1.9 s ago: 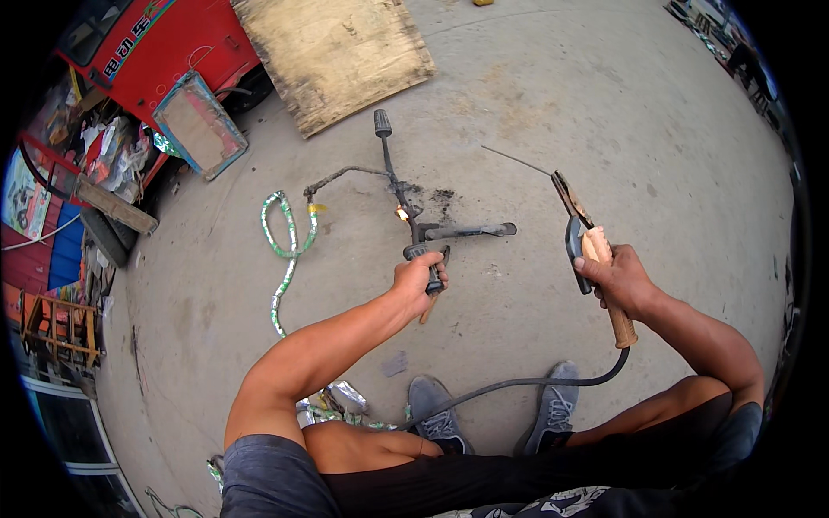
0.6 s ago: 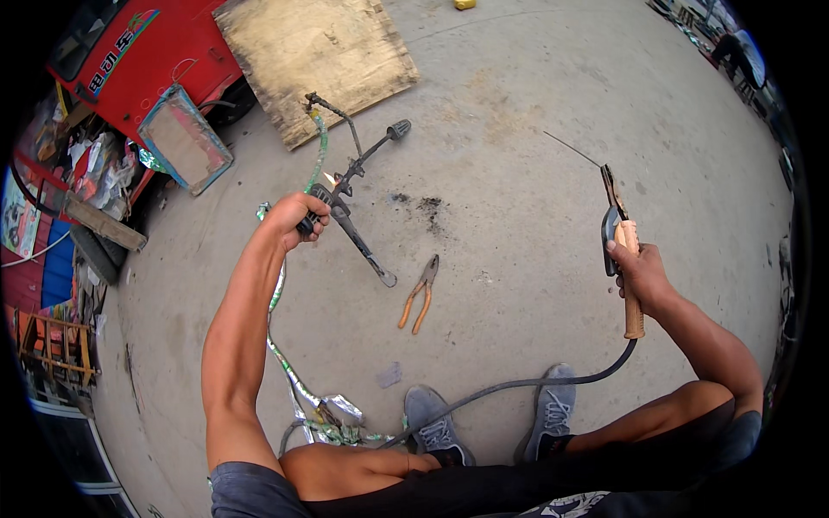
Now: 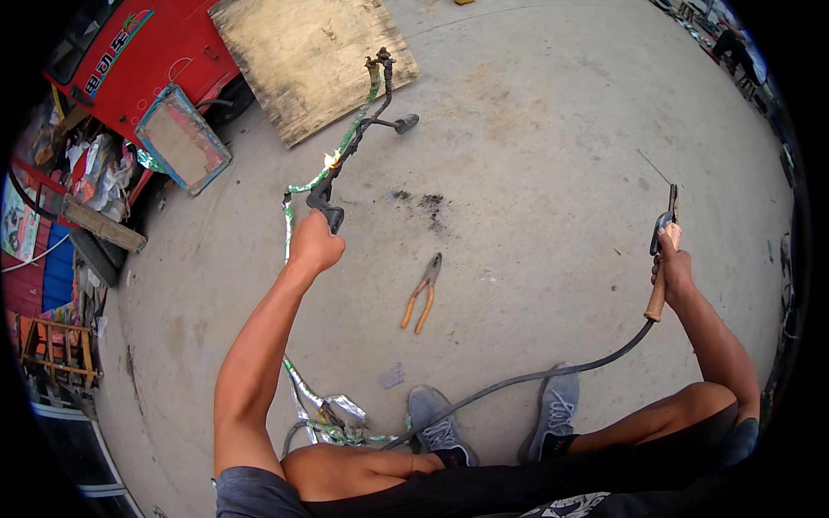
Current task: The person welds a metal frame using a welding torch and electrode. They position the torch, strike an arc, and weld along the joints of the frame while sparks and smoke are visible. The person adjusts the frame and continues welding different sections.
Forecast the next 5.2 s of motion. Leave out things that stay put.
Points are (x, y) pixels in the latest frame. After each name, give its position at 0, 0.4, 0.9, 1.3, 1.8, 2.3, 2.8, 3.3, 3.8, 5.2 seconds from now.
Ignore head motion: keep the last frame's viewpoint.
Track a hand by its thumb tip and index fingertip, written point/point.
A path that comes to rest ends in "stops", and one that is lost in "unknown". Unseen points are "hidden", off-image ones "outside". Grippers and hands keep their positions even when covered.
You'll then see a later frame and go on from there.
black metal footrest frame: (337, 168) (347, 182) (357, 187) stops
welding electrode holder with rod: (668, 236) (667, 244) (648, 285) (645, 296) stops
orange-handled pliers: (426, 284) (426, 284) (426, 284) (426, 284) (426, 284) (426, 284) (423, 276) (397, 196) (372, 187) (381, 172)
left hand: (325, 239)/(319, 226) (355, 262)/(341, 247) (375, 274)/(360, 258) (375, 271)/(359, 256) (374, 265)/(357, 248) (352, 253)/(346, 254) (345, 254)/(339, 254) (350, 257)/(342, 255) (354, 259)/(346, 255) (359, 261)/(350, 255)
right hand: (659, 230)/(661, 253) (659, 238)/(661, 260) (640, 295)/(654, 295) (636, 316)/(649, 310) (602, 270)/(621, 276) (438, 307)/(456, 315) (422, 303)/(437, 301) (398, 205)/(396, 210) (378, 182)/(379, 197) (386, 177)/(386, 192)

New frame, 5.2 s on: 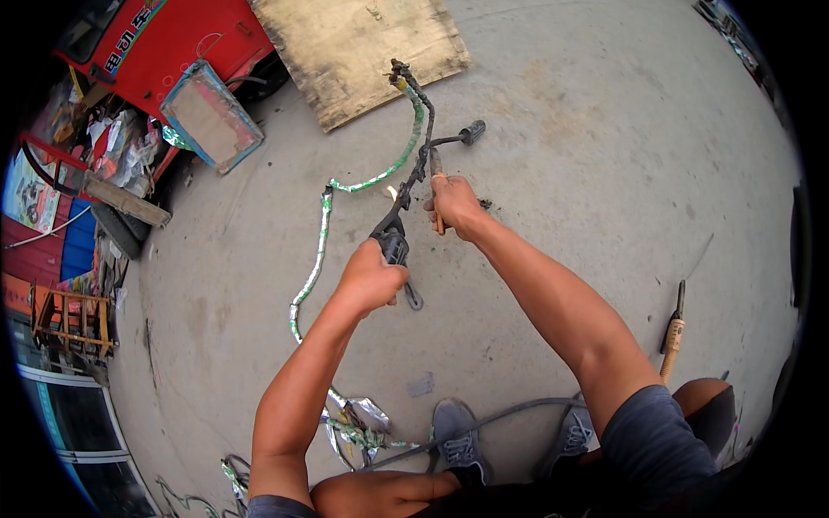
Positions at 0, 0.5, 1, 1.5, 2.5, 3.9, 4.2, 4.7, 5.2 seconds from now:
black metal footrest frame: (404, 196) (403, 195) (389, 200) (388, 195) (392, 196) (450, 229) (461, 229) (472, 236) (476, 239)
orange-handled pliers: (438, 185) (435, 188) (481, 226) (488, 236) (523, 261) (569, 273) (575, 280) stops
left hand: (402, 275)/(392, 267) (399, 273)/(389, 265) (349, 250)/(342, 250) (336, 245)/(330, 244) (344, 237)/(339, 238) (484, 321)/(458, 303) (495, 324)/(468, 307) (502, 326)/(479, 310) (500, 327)/(479, 314)
right hand: (435, 179)/(433, 195) (432, 186)/(434, 205) (475, 227)/(478, 242) (481, 240)/(487, 255) (514, 267)/(519, 281) (571, 296)/(581, 282) (583, 304)/(587, 287) (641, 299)/(641, 289) (671, 304)/(675, 301)

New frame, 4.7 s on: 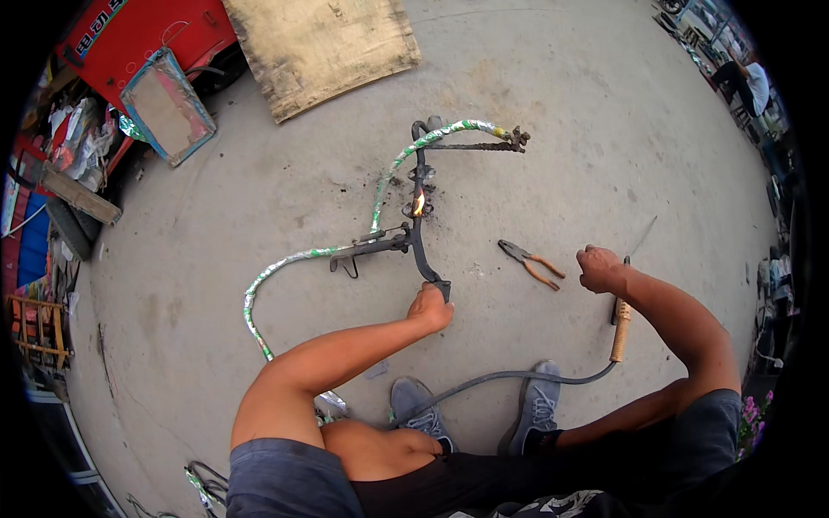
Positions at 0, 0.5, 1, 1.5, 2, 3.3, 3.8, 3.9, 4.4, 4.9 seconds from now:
welding electrode holder with rod: (622, 311) (622, 311) (622, 303) (622, 302) (622, 302) (621, 307) (585, 289) (584, 298) (613, 311) (613, 342)
left hand: (451, 305)/(427, 291) (449, 307)/(427, 295) (445, 307)/(427, 301) (430, 336)/(411, 331) (428, 344)/(409, 339) (470, 397)/(455, 404) (457, 463)/(446, 471) (451, 470)/(444, 475) (533, 379)/(515, 365) (607, 461)/(602, 438)
right hand: (587, 274)/(587, 265) (618, 278)/(622, 276) (625, 266)/(631, 263) (616, 308)/(628, 317) (609, 314)/(620, 316) (597, 342)/(590, 310) (552, 318)/(550, 293) (549, 322)/(550, 295) (573, 314)/(585, 296) (604, 337)/(607, 325)

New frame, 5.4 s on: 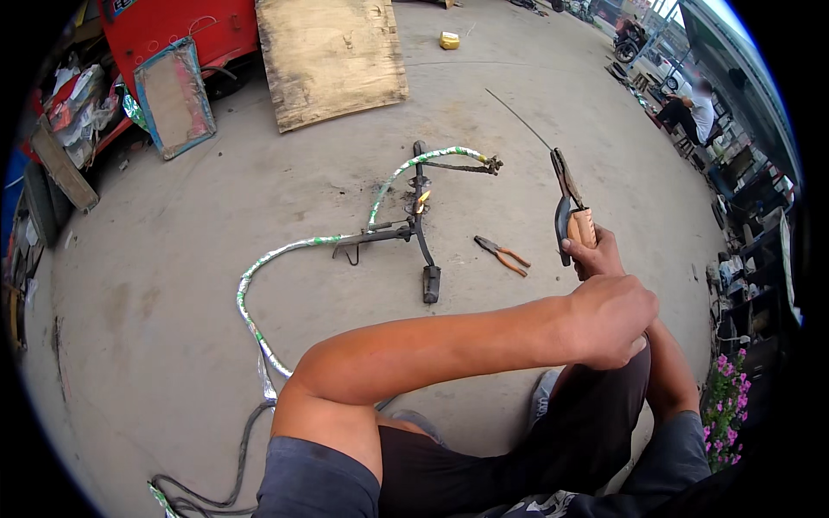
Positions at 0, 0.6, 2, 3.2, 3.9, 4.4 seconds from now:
welding electrode holder with rod: (578, 225) (521, 253) (486, 282) (490, 283) (491, 282) (500, 270)
left hand: (633, 341)/(620, 324) (646, 332)/(633, 315) (618, 344)/(610, 335) stops
right hand: (563, 243)/(572, 242) (505, 270)/(516, 271) (476, 305)/(488, 300) (482, 309)/(495, 305) (480, 302)/(493, 307) (489, 294)/(501, 291)

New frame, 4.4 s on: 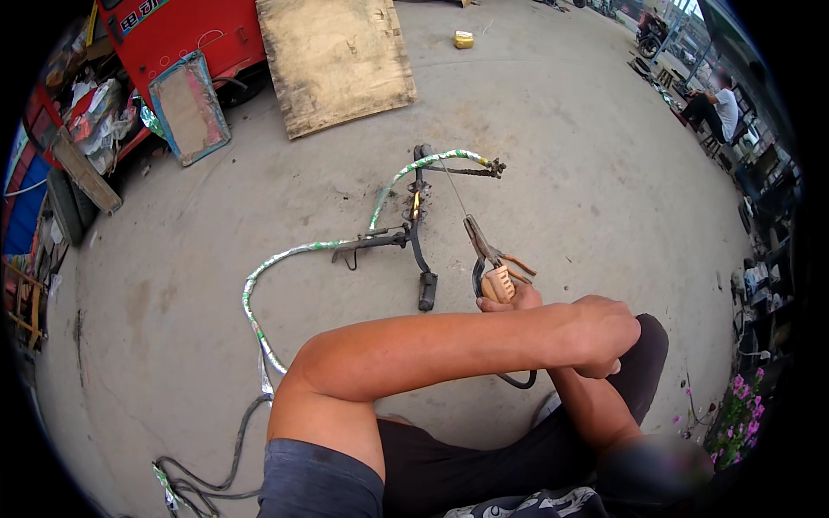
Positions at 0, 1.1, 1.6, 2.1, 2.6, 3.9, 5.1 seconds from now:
welding electrode holder with rod: (495, 280) (483, 292) stops

